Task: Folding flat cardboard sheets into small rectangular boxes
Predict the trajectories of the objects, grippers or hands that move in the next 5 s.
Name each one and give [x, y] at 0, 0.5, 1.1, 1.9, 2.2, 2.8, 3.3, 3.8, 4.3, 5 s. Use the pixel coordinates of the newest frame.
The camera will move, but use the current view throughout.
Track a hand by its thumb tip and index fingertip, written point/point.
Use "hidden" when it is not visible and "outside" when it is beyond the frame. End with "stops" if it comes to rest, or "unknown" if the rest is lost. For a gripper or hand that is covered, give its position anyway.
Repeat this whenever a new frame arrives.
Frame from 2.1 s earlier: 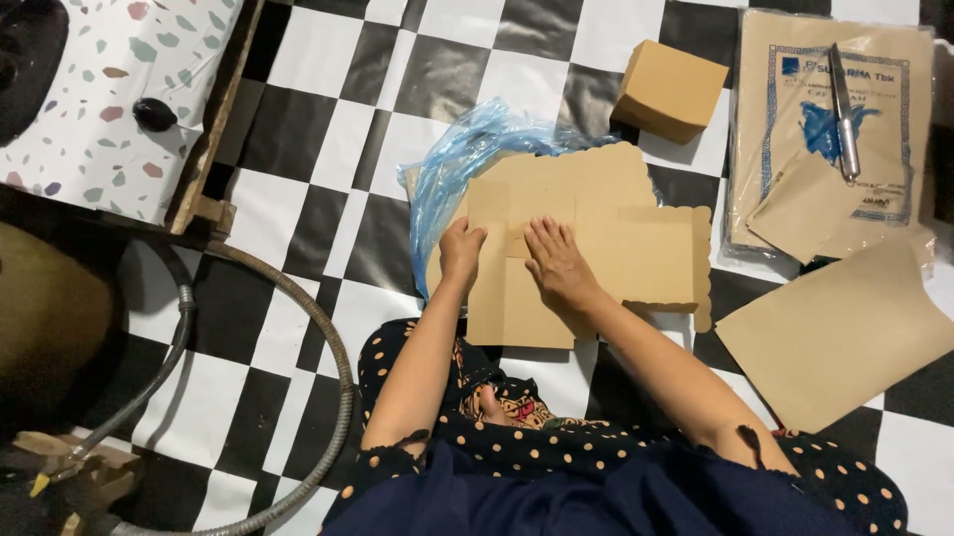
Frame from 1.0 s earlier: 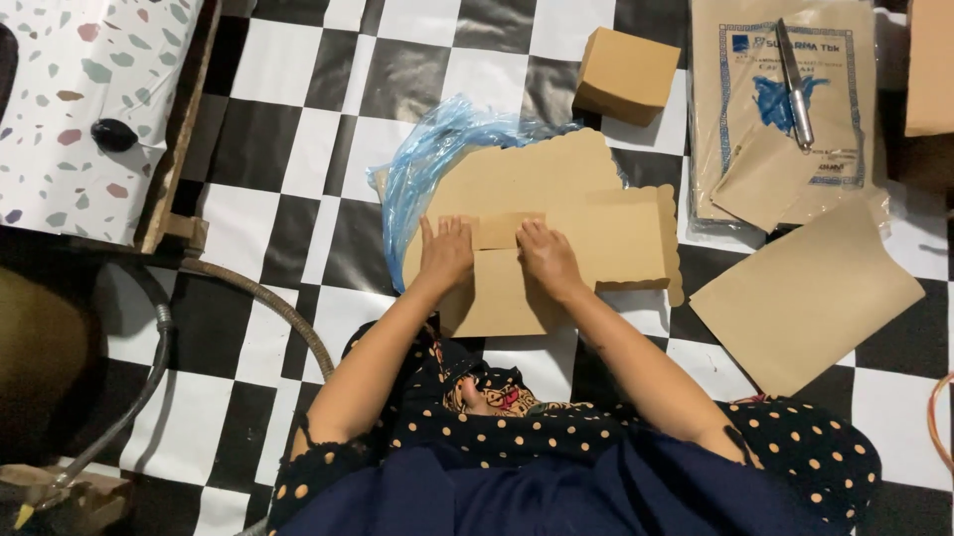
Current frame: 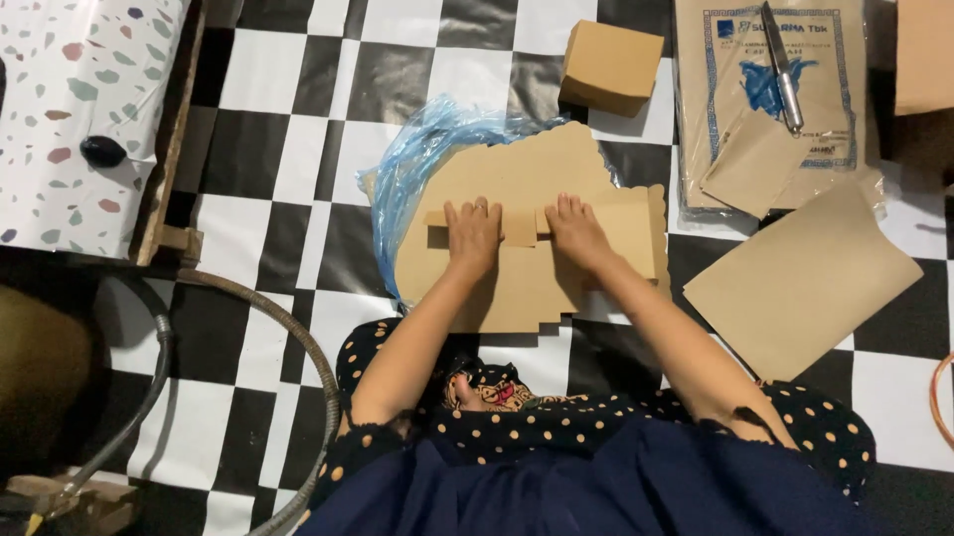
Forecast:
brown scalloped cardboard box blank: [540, 256] [539, 233] [533, 195] [526, 203] [526, 206] [523, 209] [518, 204] stops
left hand: [501, 236]/[496, 212] [493, 232]/[472, 212] [501, 263]/[504, 246] [470, 244]/[465, 222] [477, 242]/[474, 237] [458, 278]/[448, 250] [420, 269]/[427, 255] [435, 257]/[413, 257] [413, 246]/[399, 239] [430, 264]/[393, 215]
right hand: [558, 225]/[549, 209] [570, 273]/[579, 267] [562, 244]/[546, 235] [545, 245]/[547, 242] [543, 237]/[550, 226] [523, 267]/[516, 247] [470, 281]/[462, 256] [454, 249]/[454, 241] [576, 220]/[574, 207] [625, 230]/[637, 178]

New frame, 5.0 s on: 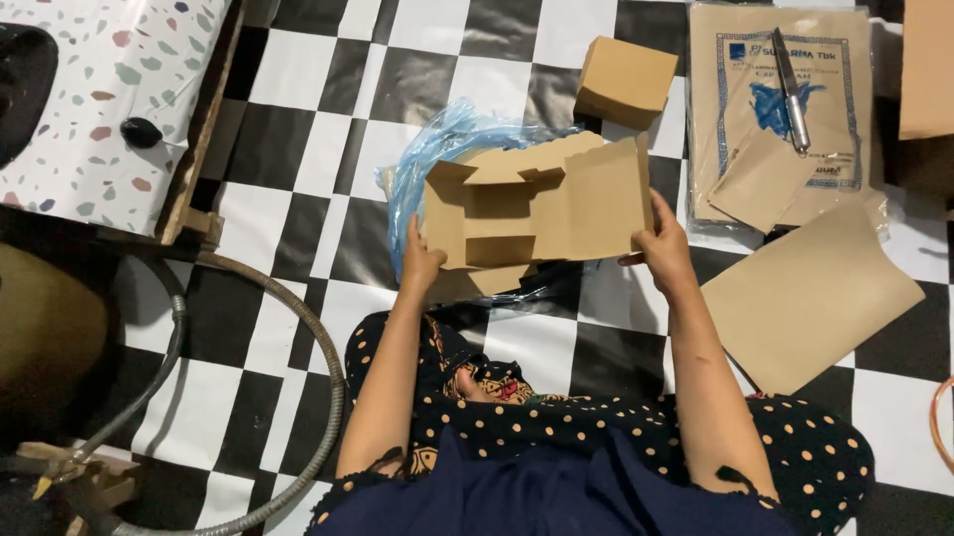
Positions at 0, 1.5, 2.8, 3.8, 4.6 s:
brown scalloped cardboard box blank: [534, 207] [526, 203] [483, 205] [493, 205] [471, 214]
left hand: [445, 262]/[412, 214] [495, 261]/[508, 255] [539, 229]/[526, 218] [495, 258]/[498, 262] [527, 249]/[519, 238]
right hand: [636, 237]/[649, 188] [551, 254]/[573, 209] [532, 244]/[540, 216] [532, 223]/[536, 220] [514, 252]/[512, 252]

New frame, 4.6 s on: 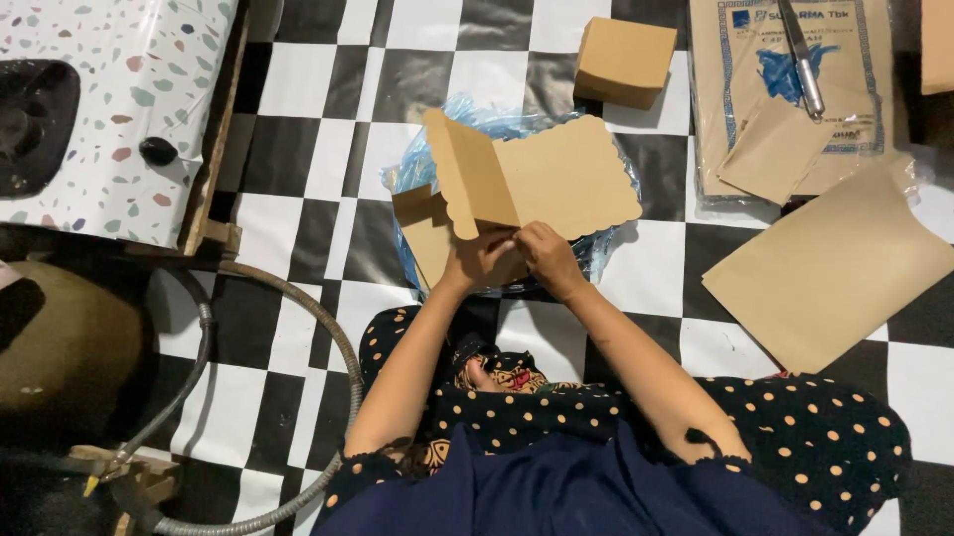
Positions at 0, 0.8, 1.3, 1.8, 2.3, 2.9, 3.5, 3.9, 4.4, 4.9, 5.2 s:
brown scalloped cardboard box blank: [471, 205] [476, 215] [475, 224] [477, 251] [482, 259] [479, 265] [472, 246] [475, 230] [473, 239] [483, 233] [469, 236]
left hand: [527, 237]/[520, 227] [522, 230]/[519, 232] [524, 235]/[528, 232] [503, 238]/[516, 229] [504, 240]/[523, 239] [522, 222]/[536, 227] [532, 231]/[532, 235] [529, 235]/[518, 232] [521, 261]/[508, 253] [521, 270]/[522, 258] [498, 268]/[501, 265]
right hand: [517, 241]/[516, 242] [533, 236]/[529, 239] [534, 241]/[535, 247] [555, 248]/[545, 242] [541, 257]/[543, 254] [545, 249]/[551, 232] [542, 241]/[531, 231] [523, 278]/[530, 278] [538, 263]/[535, 256] [542, 260]/[545, 256] [557, 260]/[520, 241]

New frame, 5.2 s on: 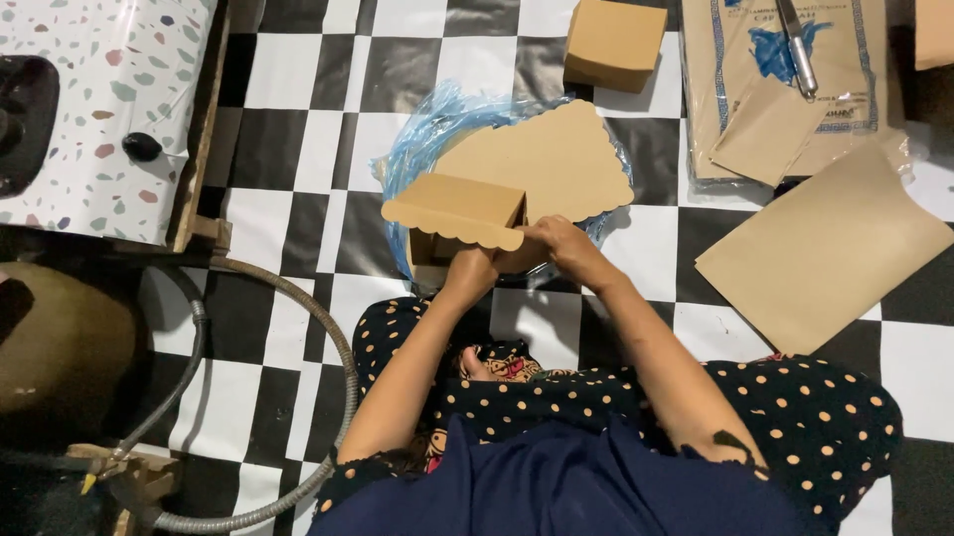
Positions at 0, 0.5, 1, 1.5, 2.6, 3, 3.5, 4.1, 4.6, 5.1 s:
brown scalloped cardboard box blank: [465, 226] [474, 214] [475, 212] [486, 211] [490, 252] [482, 258] [493, 256] [475, 236] [475, 242] [476, 225]
left hand: [495, 258]/[498, 255] [458, 247]/[458, 237] [504, 241]/[501, 243] [520, 244]/[513, 248] [474, 295]/[467, 291] [466, 297]/[461, 291] [559, 239]/[551, 235] [505, 259]/[504, 241] [506, 253]/[505, 249] [524, 235]/[523, 230]
right hand: [554, 248]/[516, 230] [532, 234]/[533, 228] [521, 246]/[520, 248] [530, 246]/[538, 250] [542, 236]/[553, 230] [545, 234]/[542, 218] [548, 233]/[538, 215] [562, 200]/[561, 203] [558, 279]/[544, 274] [537, 251]/[532, 241]

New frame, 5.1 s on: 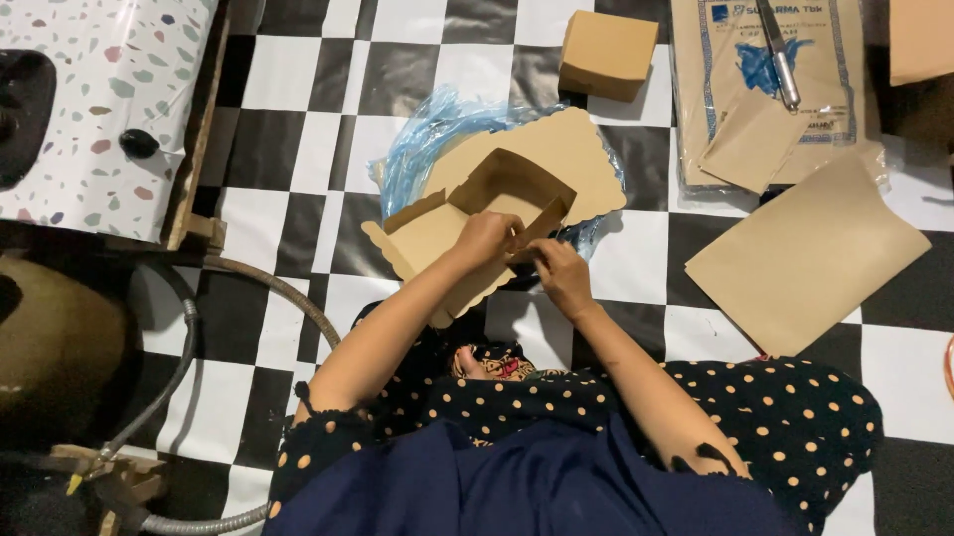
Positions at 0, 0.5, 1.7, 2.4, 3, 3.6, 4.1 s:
brown scalloped cardboard box blank: [474, 231] [483, 228] [489, 217] [477, 231] [480, 239] [481, 240] [488, 246]
left hand: [522, 241]/[520, 236] [527, 244]/[522, 238] [544, 239]/[548, 226] [516, 249]/[513, 252] [528, 243]/[520, 247] stops
right hand: [534, 257]/[529, 247] [544, 256]/[545, 250] [544, 241]/[550, 248] [526, 257]/[529, 252] [539, 257]/[551, 246] [533, 248]/[551, 239] [534, 248]/[552, 232]

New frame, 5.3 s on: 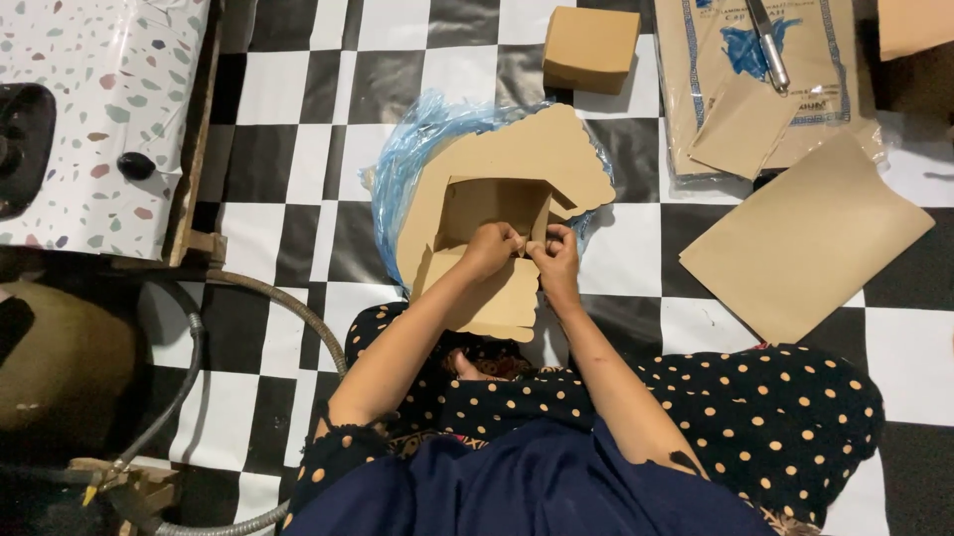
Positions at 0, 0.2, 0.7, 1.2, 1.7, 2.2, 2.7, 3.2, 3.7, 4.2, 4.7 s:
brown scalloped cardboard box blank: [483, 252] [484, 251] [486, 253] [489, 256] [491, 254] [488, 266] [482, 253] [475, 264] [458, 253] [452, 254] [446, 227]
left hand: [522, 241]/[518, 244] [523, 240]/[518, 243] [525, 241]/[525, 242] [532, 246]/[528, 245] [524, 245]/[520, 243] [517, 248]/[516, 251] [515, 238]/[511, 243] [536, 267]/[548, 250] [528, 261]/[539, 262] [517, 252]/[517, 248] [504, 223]/[510, 213]
right hand: [531, 245]/[549, 228] [528, 243]/[551, 228] [527, 244]/[550, 228] [527, 247]/[535, 235] [530, 253]/[540, 254] [532, 254]/[533, 256] [543, 256]/[540, 228] [568, 201]/[566, 205] [527, 232]/[536, 201] [550, 244]/[532, 218] [536, 237]/[528, 231]

